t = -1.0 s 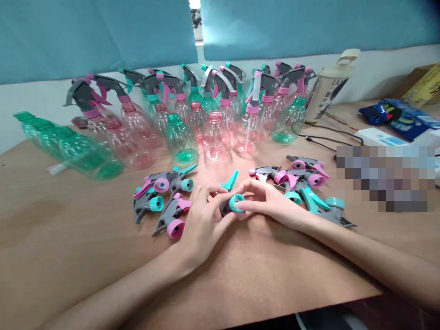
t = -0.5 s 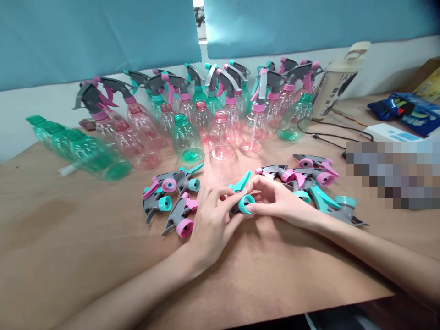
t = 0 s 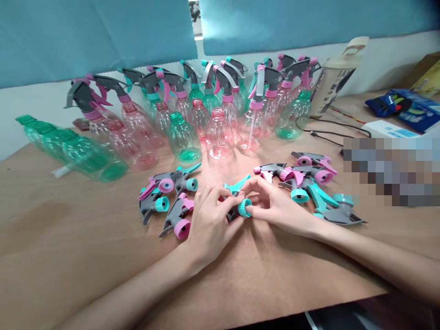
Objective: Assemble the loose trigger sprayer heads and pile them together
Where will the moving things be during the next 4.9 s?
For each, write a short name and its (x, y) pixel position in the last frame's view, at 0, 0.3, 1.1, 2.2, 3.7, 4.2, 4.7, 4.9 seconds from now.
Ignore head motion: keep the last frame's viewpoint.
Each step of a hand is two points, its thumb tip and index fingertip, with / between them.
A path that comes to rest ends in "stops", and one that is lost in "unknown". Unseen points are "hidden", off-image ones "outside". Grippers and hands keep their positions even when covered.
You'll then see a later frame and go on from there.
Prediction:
teal and grey trigger sprayer head: (238, 203) (237, 201) (240, 204) (236, 202) (242, 209) (242, 206) (242, 208) (244, 210)
left hand: (241, 209)/(244, 201) (243, 209)/(245, 198) (243, 210)/(247, 201) (240, 209)/(241, 203) (246, 218)/(248, 207) (246, 216)/(250, 204) (246, 218)/(251, 207) (248, 219)/(252, 210)
right hand: (245, 213)/(244, 197) (245, 209)/(243, 196) (248, 213)/(243, 194) (249, 206)/(253, 198) (256, 206)/(253, 211) (254, 210)/(251, 207) (254, 213)/(251, 210) (254, 215)/(253, 215)

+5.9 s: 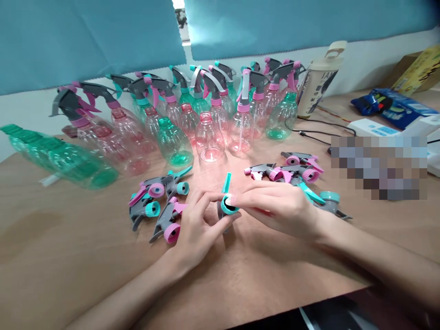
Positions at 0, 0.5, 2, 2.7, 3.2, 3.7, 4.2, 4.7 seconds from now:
teal and grey trigger sprayer head: (226, 204) (230, 205) (229, 206) (229, 204) (229, 202) (230, 201) (183, 183) (180, 190)
small white gasket disc: (230, 201) (235, 207) (236, 210) (234, 209) (221, 199) (207, 189) (193, 179) hidden
left hand: (234, 212)/(230, 202) (235, 216)/(235, 201) (233, 212)/(236, 201) (232, 213)/(236, 201) (231, 210)/(237, 196) (229, 209)/(234, 197) (197, 186)/(193, 172) (202, 195)/(196, 177)
right hand: (243, 205)/(230, 211) (247, 203)/(243, 195) (240, 210)/(237, 189) (239, 208)/(238, 202) (241, 209)/(238, 215) (241, 207)/(234, 208) (261, 187)/(258, 182) (369, 202)/(362, 199)

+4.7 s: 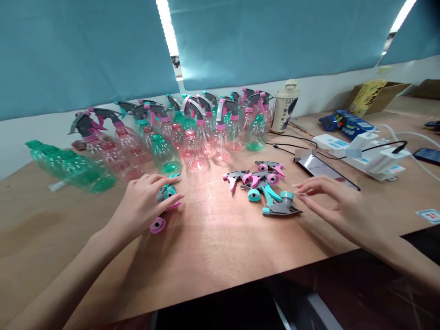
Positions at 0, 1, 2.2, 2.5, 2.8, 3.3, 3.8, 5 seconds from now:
teal and grey trigger sprayer head: (165, 192) (157, 199) stops
pink and grey trigger sprayer head: (236, 178) (221, 181) (200, 212) (198, 212) (195, 210) (195, 207) (196, 208) (198, 214)
left hand: (182, 196)/(179, 182) (225, 182)/(226, 178) (208, 210)/(205, 196) (204, 211)/(204, 196) (203, 208)/(201, 195) (201, 208)/(200, 193) (201, 208)/(201, 192) (201, 212)/(203, 201)
right hand: (302, 197)/(299, 195) (253, 189)/(253, 174) (225, 190)/(232, 181) (206, 191)/(202, 193) (202, 206)/(199, 206) (196, 221)/(193, 201) (196, 220)/(197, 200) (205, 214)/(203, 207)

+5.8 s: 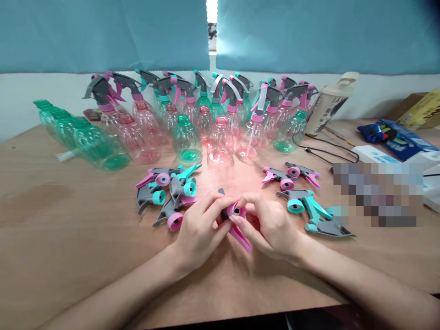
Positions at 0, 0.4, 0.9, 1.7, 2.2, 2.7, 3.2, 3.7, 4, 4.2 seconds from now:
pink and grey trigger sprayer head: (234, 217) (232, 216) (224, 206) (225, 207) (226, 208) (234, 221) (234, 230) (235, 229) (238, 233) (239, 235)
small white gasket disc: (237, 211) (236, 214) (241, 210) (249, 206) (251, 210) (248, 199) (239, 212) (240, 213) (240, 216) (241, 218)
left hand: (232, 212)/(238, 203) (231, 212)/(237, 204) (229, 206)/(230, 199) (232, 207)/(229, 198) (231, 208)/(230, 198) (241, 216)/(237, 204) (236, 219)/(234, 216) (243, 223)/(241, 211) (250, 232)/(245, 216) (250, 233)/(247, 219)
right hand: (236, 218)/(238, 213) (238, 211)/(239, 213) (249, 206)/(248, 213) (241, 200)/(246, 193) (247, 212)/(254, 208) (250, 200)/(231, 189) (236, 223)/(217, 194) (247, 206)/(248, 204) (244, 216)/(248, 214) (242, 217)/(246, 216)

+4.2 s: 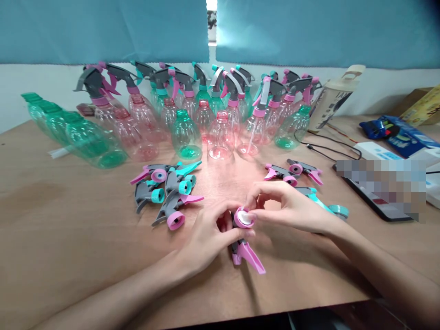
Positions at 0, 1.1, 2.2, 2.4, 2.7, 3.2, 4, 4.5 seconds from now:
pink and grey trigger sprayer head: (241, 234) (240, 234) (239, 231) (239, 231) (240, 234) (219, 198) (209, 180) (209, 180)
teal and grey trigger sprayer head: (336, 213) (336, 213) (336, 213) (336, 213) (336, 213) (336, 213) (336, 213) (334, 221)
small white gasket disc: (244, 217) (245, 219) (244, 215) (245, 216) (246, 217) (218, 190) hidden hidden
left hand: (253, 232)/(250, 217) (250, 228)/(250, 209) (248, 228)/(251, 209) (245, 226)/(250, 207) (246, 228)/(250, 213) (226, 199)/(225, 184) (181, 167)/(181, 165) (233, 187)/(224, 187)
right hand: (245, 216)/(249, 215) (254, 214)/(260, 210) (250, 214)/(257, 214) (249, 218)/(256, 212) (250, 219)/(251, 221) (255, 177)/(261, 177) (365, 185)/(359, 183) (318, 227)/(319, 189)

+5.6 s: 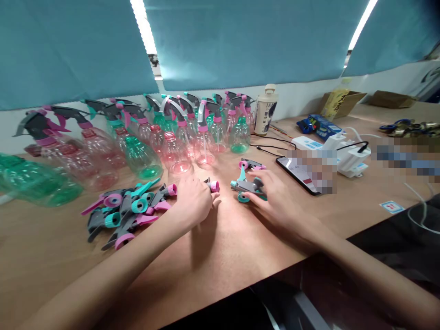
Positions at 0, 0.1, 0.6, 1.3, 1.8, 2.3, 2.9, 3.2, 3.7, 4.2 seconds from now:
pink and grey trigger sprayer head: (208, 188) (209, 194) (204, 199) (202, 224) (196, 212) (185, 214) (181, 216) (181, 215) (186, 218) (187, 220)
teal and grey trigger sprayer head: (248, 185) (247, 184) (234, 177) (230, 178) (230, 180) (216, 177) stops
left hand: (219, 192)/(206, 199) (214, 193)/(202, 198) (210, 199)/(204, 202) (208, 216)/(207, 204) (198, 212)/(195, 196) (190, 215)/(188, 202) (184, 217)/(182, 205) (185, 215)/(183, 202) (185, 216)/(189, 202) (186, 221)/(192, 209)
right hand: (247, 195)/(247, 177) (242, 199)/(243, 179) (224, 202)/(226, 178) (224, 182)/(222, 171) (222, 183)/(220, 179) (190, 212)/(191, 212) (189, 223)/(181, 209) (188, 228)/(181, 209) (190, 228)/(184, 213) (190, 226)/(183, 224)

